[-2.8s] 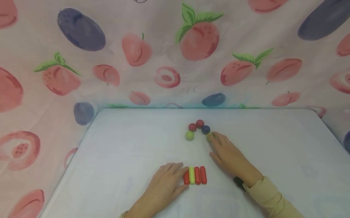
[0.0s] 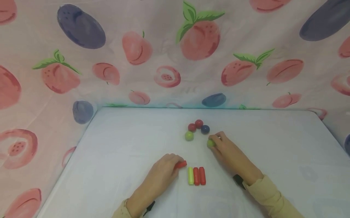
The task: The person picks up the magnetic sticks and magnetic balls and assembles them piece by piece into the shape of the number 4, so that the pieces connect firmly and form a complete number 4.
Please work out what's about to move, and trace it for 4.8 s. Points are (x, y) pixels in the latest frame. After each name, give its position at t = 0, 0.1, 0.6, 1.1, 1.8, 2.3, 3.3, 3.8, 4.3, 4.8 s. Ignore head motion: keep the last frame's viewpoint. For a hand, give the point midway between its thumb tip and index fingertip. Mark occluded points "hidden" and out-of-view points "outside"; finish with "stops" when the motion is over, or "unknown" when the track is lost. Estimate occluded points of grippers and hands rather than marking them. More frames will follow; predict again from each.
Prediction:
red magnetic stick: (180, 165) (181, 164) (182, 159) (185, 156) (187, 155) (188, 155) (190, 153) (193, 154) stops
green magnetic ball: (211, 143) (211, 144) (210, 147) (206, 149) (202, 152) (200, 153) (202, 153) (204, 153) stops
left hand: (182, 166) (182, 165) (184, 160) (186, 157) (189, 156) (190, 156) (191, 154) (189, 145) (191, 138) (192, 135)
right hand: (210, 144) (211, 145) (210, 147) (207, 152) (202, 155) (200, 157) (201, 155) (203, 155) stops

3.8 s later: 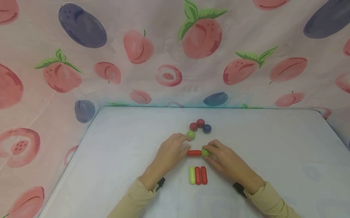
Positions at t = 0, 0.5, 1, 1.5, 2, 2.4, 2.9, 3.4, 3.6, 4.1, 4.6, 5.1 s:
green magnetic ball: (191, 135) (191, 135) (191, 135) (191, 135) (190, 136) (188, 137) (184, 141) (182, 145) (182, 147) (182, 151) stops
left hand: (191, 144) (192, 137) (193, 134) (193, 134) (192, 136) (190, 137) (186, 141) (185, 146) (184, 147) (184, 151) stops

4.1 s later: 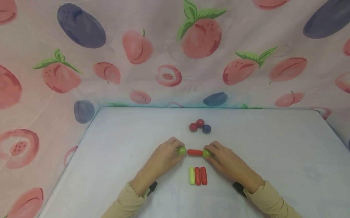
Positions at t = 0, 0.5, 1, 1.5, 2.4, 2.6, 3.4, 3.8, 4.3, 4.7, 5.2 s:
yellow-green magnetic stick: (192, 176) (192, 176) (192, 176) (192, 176) (192, 176) (192, 175) (192, 174) (192, 169) (192, 158) (191, 150) (189, 146)
right hand: (205, 155) (204, 156) (204, 155) (198, 160) (191, 175) (191, 177) (191, 177) (191, 169) (191, 160) (190, 152) (189, 147)

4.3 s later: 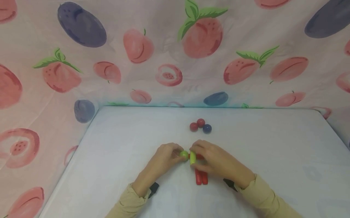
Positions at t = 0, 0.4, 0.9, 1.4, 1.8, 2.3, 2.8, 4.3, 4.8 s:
yellow-green magnetic stick: (193, 158) (192, 149) (190, 145) (187, 145) stops
right hand: (192, 160) (191, 152) (189, 147) (187, 146) (186, 146) (187, 146) (192, 147) (197, 171) (197, 176)

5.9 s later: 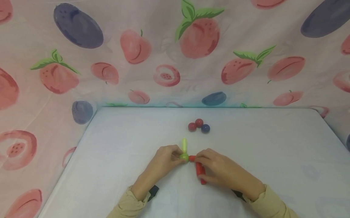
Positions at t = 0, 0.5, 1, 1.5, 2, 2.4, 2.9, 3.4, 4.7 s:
red magnetic stick: (199, 169) (201, 162) (205, 154) (209, 148) stops
right hand: (197, 169) (201, 163) (204, 156) (207, 150) (208, 149) (208, 149) (208, 149) (207, 147) (206, 131)

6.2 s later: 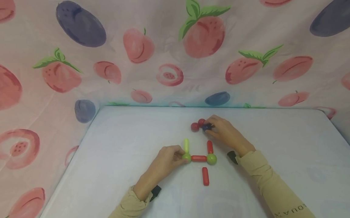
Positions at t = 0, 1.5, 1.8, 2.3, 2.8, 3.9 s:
blue magnetic ball: (207, 127) (190, 132) (188, 133) (187, 133) (187, 135) (187, 136)
right hand: (206, 129) (188, 134) (187, 135) (186, 135) (186, 135) (192, 131)

